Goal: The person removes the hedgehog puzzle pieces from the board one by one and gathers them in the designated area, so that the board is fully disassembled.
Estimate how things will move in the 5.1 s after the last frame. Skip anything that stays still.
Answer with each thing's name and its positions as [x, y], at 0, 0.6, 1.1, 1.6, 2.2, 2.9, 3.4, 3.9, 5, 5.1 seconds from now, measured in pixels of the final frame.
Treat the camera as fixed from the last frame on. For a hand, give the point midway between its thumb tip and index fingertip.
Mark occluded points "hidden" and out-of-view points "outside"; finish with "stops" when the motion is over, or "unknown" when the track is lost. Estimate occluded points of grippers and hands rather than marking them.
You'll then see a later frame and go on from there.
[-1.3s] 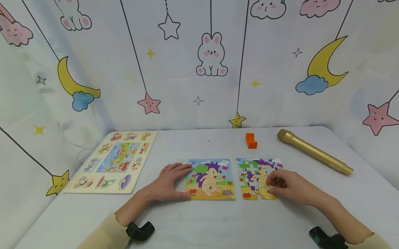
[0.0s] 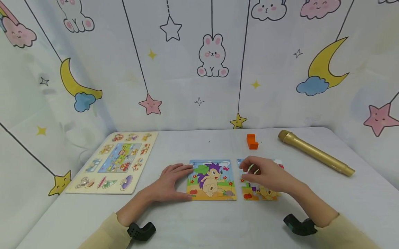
hedgehog jigsaw corner piece, green and orange: [250, 171] [233, 173] [229, 181] [225, 186] [224, 188] [225, 187] [226, 188] [247, 183] [287, 194] [288, 194]
right hand: [243, 175] [226, 177] [224, 184] [224, 188] [224, 187] [224, 184] [226, 179] [246, 178] [288, 187] [288, 187]

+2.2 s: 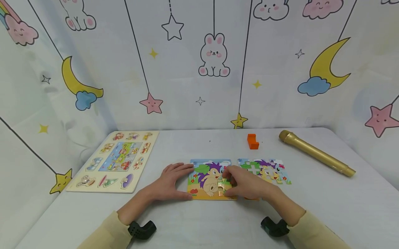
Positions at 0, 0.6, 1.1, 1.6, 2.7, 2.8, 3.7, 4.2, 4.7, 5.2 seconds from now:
hedgehog jigsaw corner piece, green and orange: [225, 187] [226, 187] [226, 187] [248, 183] [288, 194] stops
right hand: [224, 187] [224, 183] [226, 178] [247, 178] [288, 187] [289, 187] [288, 188] [288, 190] [287, 181] [280, 169]

